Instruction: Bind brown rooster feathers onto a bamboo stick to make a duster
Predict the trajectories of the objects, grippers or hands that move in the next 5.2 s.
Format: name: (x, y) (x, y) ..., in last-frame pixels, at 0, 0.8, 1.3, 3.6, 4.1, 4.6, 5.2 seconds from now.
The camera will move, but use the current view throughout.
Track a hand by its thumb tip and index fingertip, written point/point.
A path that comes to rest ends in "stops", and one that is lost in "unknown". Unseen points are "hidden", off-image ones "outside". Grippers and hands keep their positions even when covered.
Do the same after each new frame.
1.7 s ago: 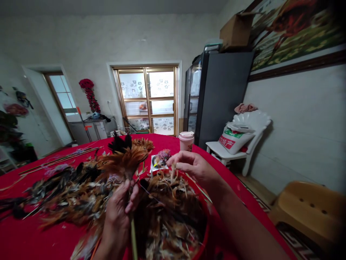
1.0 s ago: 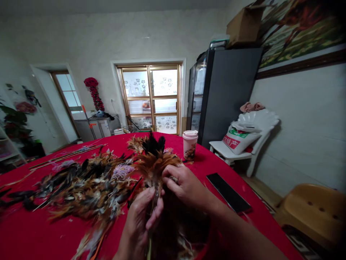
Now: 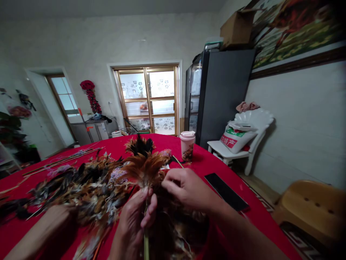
feather duster on bamboo stick: (146, 183) (138, 181) (136, 179) (134, 173) (146, 177) (153, 179) (148, 177)
left hand: (152, 189)/(153, 200) (143, 185)/(145, 206) (142, 183)/(141, 207) (137, 179)/(137, 196) (149, 187)/(149, 207) (155, 187)/(155, 202) (151, 186)/(151, 198)
right hand: (165, 182)/(166, 189) (165, 192)/(159, 197) (161, 194)/(155, 202) unknown

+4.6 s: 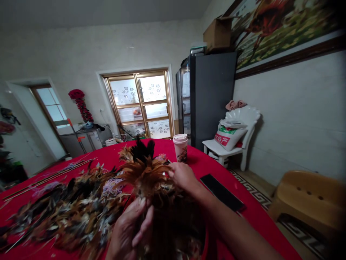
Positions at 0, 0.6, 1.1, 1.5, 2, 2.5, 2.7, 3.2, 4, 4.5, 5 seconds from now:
feather duster on bamboo stick: (145, 190) (140, 188) (133, 190) (135, 190) (143, 188) (145, 190) (144, 190) (148, 191) (131, 188) (119, 186) (121, 185)
thin binding string: hidden hidden hidden hidden hidden hidden hidden hidden hidden (176, 229) (148, 239)
left hand: (148, 198)/(147, 215) (144, 198)/(144, 210) (142, 197)/(142, 208) (140, 196)/(142, 199) (144, 197)/(145, 201) (147, 200)/(148, 201) (148, 198)/(151, 195) (151, 202)/(159, 209) (138, 205)/(136, 199) (123, 190)/(124, 197) (124, 189)/(127, 195)
right hand: (166, 170)/(166, 174) (153, 210)/(142, 210) (155, 204)/(149, 213) (157, 195)/(148, 202) (153, 195)/(144, 198) (148, 191)/(145, 188) (148, 193)/(147, 190) (153, 192)/(153, 199) (154, 202)/(150, 209) outside (203, 229)/(205, 223)

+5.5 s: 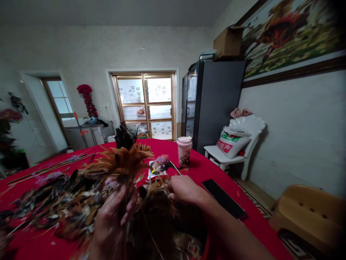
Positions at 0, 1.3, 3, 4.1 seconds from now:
feather duster on bamboo stick: (128, 178) (151, 189) stops
brown rooster feather: (172, 206) (155, 182) hidden hidden
left hand: (130, 186)/(133, 195) (152, 195)/(160, 203) (145, 202)/(152, 193) (145, 200)/(147, 188)
right hand: (172, 195)/(173, 195) (161, 181)/(159, 186) (160, 208)/(152, 211) (151, 195)/(141, 191)

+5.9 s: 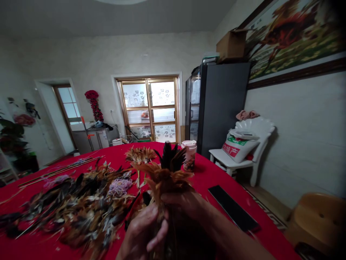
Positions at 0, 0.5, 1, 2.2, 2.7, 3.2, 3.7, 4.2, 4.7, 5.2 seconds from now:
feather duster on bamboo stick: (161, 196) (161, 195) (160, 194) (136, 188) (136, 189) (135, 189) (138, 188) (145, 188) (151, 194) (153, 194)
thin binding string: hidden (175, 237) hidden (181, 219) (167, 237) (167, 237) (167, 237) hidden hidden hidden
brown rooster feather: hidden hidden hidden hidden hidden (179, 198) (177, 185) (164, 188) (152, 186) (152, 189)
left hand: (159, 208)/(166, 221) (161, 207)/(166, 220) (158, 206)/(161, 217) (137, 194)/(140, 212) (137, 195)/(143, 206) (135, 195)/(142, 205) (139, 194)/(142, 210) (146, 196)/(148, 214) (153, 199)/(156, 221) (155, 200)/(158, 220)

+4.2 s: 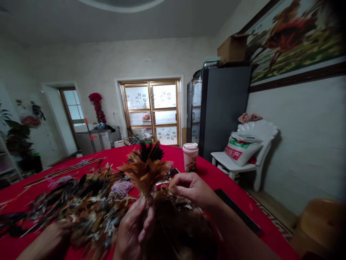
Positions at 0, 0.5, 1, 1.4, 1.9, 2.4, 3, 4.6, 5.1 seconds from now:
feather duster on bamboo stick: (146, 190) (152, 196) (154, 196) (155, 196) (154, 195) (154, 193) (146, 189) (146, 195) (145, 197)
brown rooster feather: (165, 190) (154, 188) (153, 191) (153, 191) (153, 190) (153, 189) hidden hidden hidden
left hand: (147, 198)/(149, 215) (154, 201)/(157, 223) (156, 202)/(159, 222) (158, 204)/(161, 222) (157, 203)/(160, 219) (159, 203)/(160, 221) (148, 198)/(151, 218) (144, 200)/(148, 193) unknown
right hand: (171, 190)/(171, 192) (160, 199)/(159, 205) (159, 203)/(156, 204) (159, 204)/(156, 200) (156, 200)/(159, 202) (157, 201)/(160, 199) (156, 207)/(156, 210) (158, 223)/(154, 230) unknown

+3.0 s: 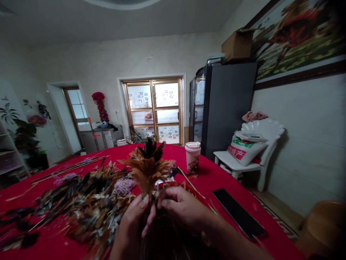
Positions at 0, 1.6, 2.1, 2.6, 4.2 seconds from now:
feather duster on bamboo stick: (148, 188) (149, 194) (148, 196) (146, 198) hidden
left hand: (151, 196)/(154, 217) (147, 199)/(150, 191) unknown
right hand: (159, 206)/(159, 209) (161, 222)/(156, 228) unknown

